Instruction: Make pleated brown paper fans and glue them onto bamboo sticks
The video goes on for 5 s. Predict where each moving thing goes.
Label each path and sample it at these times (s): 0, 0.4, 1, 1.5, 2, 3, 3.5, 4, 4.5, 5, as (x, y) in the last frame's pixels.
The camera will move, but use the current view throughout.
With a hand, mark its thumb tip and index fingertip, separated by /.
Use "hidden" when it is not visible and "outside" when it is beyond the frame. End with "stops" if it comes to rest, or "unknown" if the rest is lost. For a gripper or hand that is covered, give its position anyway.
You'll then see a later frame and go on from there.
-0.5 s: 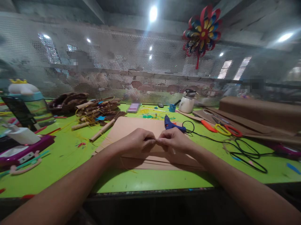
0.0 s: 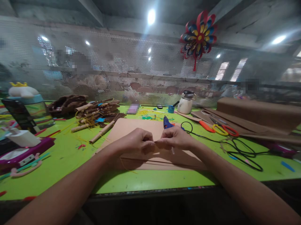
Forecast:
small pleated brown paper piece: (156, 143) (157, 143) (157, 144) (157, 141) (157, 140) (161, 140) (153, 144) (153, 148) stops
left hand: (151, 146)/(149, 150) (149, 145)/(147, 150) (155, 146)/(153, 150) (152, 147)/(148, 151) (149, 146)/(146, 150) (161, 150)/(162, 159) (153, 138)/(153, 142) (153, 146)/(152, 148) (152, 146)/(153, 147) (151, 150)/(150, 151)
right hand: (160, 143)/(164, 146) (164, 142)/(163, 145) (158, 143)/(162, 149) (159, 141)/(163, 144) (162, 139)/(164, 144) (165, 146)/(161, 144) (158, 146)/(158, 149) (158, 147)/(157, 150) (160, 148)/(162, 152) (158, 150)/(162, 151)

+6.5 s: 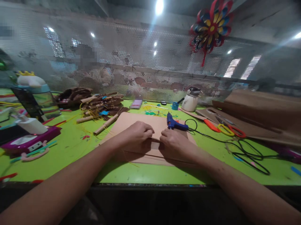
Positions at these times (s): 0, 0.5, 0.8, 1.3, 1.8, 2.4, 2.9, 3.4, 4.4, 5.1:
small pleated brown paper piece: (155, 140) (157, 137) (158, 137) (158, 135) (159, 134) (161, 134) (168, 135) (160, 137) (154, 144) (156, 143)
left hand: (152, 135)/(151, 140) (155, 138)/(149, 144) (158, 139)/(155, 144) (155, 137)/(150, 142) (153, 135)/(153, 138) (156, 133)/(149, 139) (160, 135)/(156, 142) (156, 127)/(159, 134) (154, 140)/(152, 143) (155, 140)/(152, 145)
right hand: (164, 144)/(165, 147) (163, 139)/(160, 139) (161, 137)/(159, 140) (163, 135)/(162, 137) (165, 133)/(164, 136) (166, 131)/(168, 135) (176, 133)/(164, 125) (163, 137)/(164, 141) (159, 143)/(158, 145) (160, 144)/(162, 145)

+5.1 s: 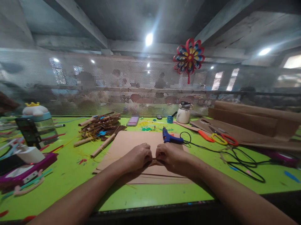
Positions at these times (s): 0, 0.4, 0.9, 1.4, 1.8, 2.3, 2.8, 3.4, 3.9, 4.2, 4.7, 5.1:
small pleated brown paper piece: (154, 161) (153, 161) (154, 160) (155, 160) (155, 160) (155, 159) (156, 159) (153, 152) (154, 153) (154, 151) stops
left hand: (153, 158)/(150, 164) (153, 160)/(150, 163) (156, 161)/(149, 164) (151, 161)/(148, 165) (151, 161)/(150, 164) (150, 158)/(150, 161) (150, 160)/(149, 163) (148, 148)/(149, 154) (156, 153)/(150, 160) (155, 152)/(150, 158) (155, 153)/(153, 157) (153, 154)/(149, 159)
right hand: (158, 162)/(160, 162) (157, 161)/(157, 161) (158, 160)/(160, 161) (165, 160)/(162, 160) (161, 161)/(164, 162) (163, 160)/(166, 163) (163, 160)/(166, 162) (162, 155)/(161, 157) (160, 152)/(158, 155) (160, 150)/(156, 147) (157, 150)/(161, 155) (161, 147)/(162, 152)

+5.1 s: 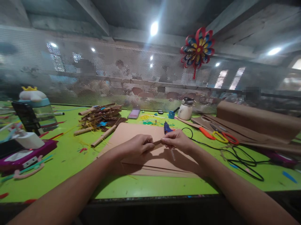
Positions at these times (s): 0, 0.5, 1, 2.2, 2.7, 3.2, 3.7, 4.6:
small pleated brown paper piece: (157, 143) (157, 145) (157, 141) (154, 150) (153, 153) (153, 154) (154, 153) (152, 150)
left hand: (154, 147)/(150, 151) (157, 147)/(151, 153) (156, 143)/(147, 153) (152, 149)/(152, 151) (151, 152)/(151, 155) (153, 153)/(150, 156) (148, 154)/(146, 156) (147, 151)/(149, 153)
right hand: (162, 141)/(163, 146) (159, 144)/(161, 147) (164, 136)/(163, 139) (158, 153)/(157, 156) (156, 154)/(155, 156) (158, 155)/(159, 157) (161, 153)/(164, 156) (162, 153)/(163, 156)

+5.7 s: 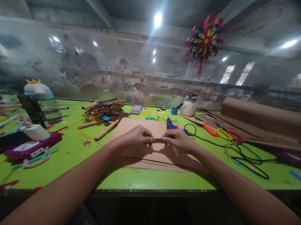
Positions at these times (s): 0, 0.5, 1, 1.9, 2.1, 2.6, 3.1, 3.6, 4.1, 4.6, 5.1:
small pleated brown paper piece: (158, 140) (158, 142) (158, 141) (165, 140) (157, 139) (155, 147) (156, 147) (156, 146) (158, 147) stops
left hand: (157, 141)/(153, 146) (158, 143)/(154, 146) (157, 143)/(148, 144) (160, 147)/(161, 151) (157, 132)/(159, 135) (156, 147)/(155, 149) (156, 147)/(156, 148) (156, 145)/(154, 149) (155, 147)/(151, 151) stops
right hand: (162, 140)/(163, 142) (160, 142)/(163, 146) (164, 141)/(163, 143) (166, 145)/(165, 145) (160, 144)/(161, 148) (157, 147)/(158, 150) (159, 148)/(159, 150) (159, 149)/(158, 150) (162, 148)/(165, 150) (166, 149)/(167, 150) (166, 149)/(169, 150)

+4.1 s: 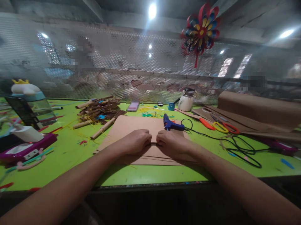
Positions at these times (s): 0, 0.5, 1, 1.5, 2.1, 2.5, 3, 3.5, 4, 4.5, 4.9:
small pleated brown paper piece: (154, 143) (154, 142) (155, 143) (158, 142) (155, 134) (149, 136) (155, 131) (158, 134) (156, 132) (159, 130) (156, 128)
left hand: (151, 144)/(148, 147) (148, 144)/(146, 148) (148, 144)/(146, 147) (152, 147)/(149, 150) (146, 140)/(147, 140) (151, 129)/(153, 138) (155, 135)/(155, 140) (158, 138)/(156, 143) (160, 137)/(159, 141) (159, 137)/(156, 142) (156, 132)/(153, 138)
right hand: (158, 144)/(161, 146) (162, 145)/(163, 146) (162, 144)/(165, 146) (164, 146)/(168, 147) (161, 137)/(156, 129) (161, 133)/(156, 133) (161, 132)/(155, 122) (159, 129)/(162, 132) (157, 132)/(160, 134) (162, 123)/(163, 129) (163, 124)/(161, 126)

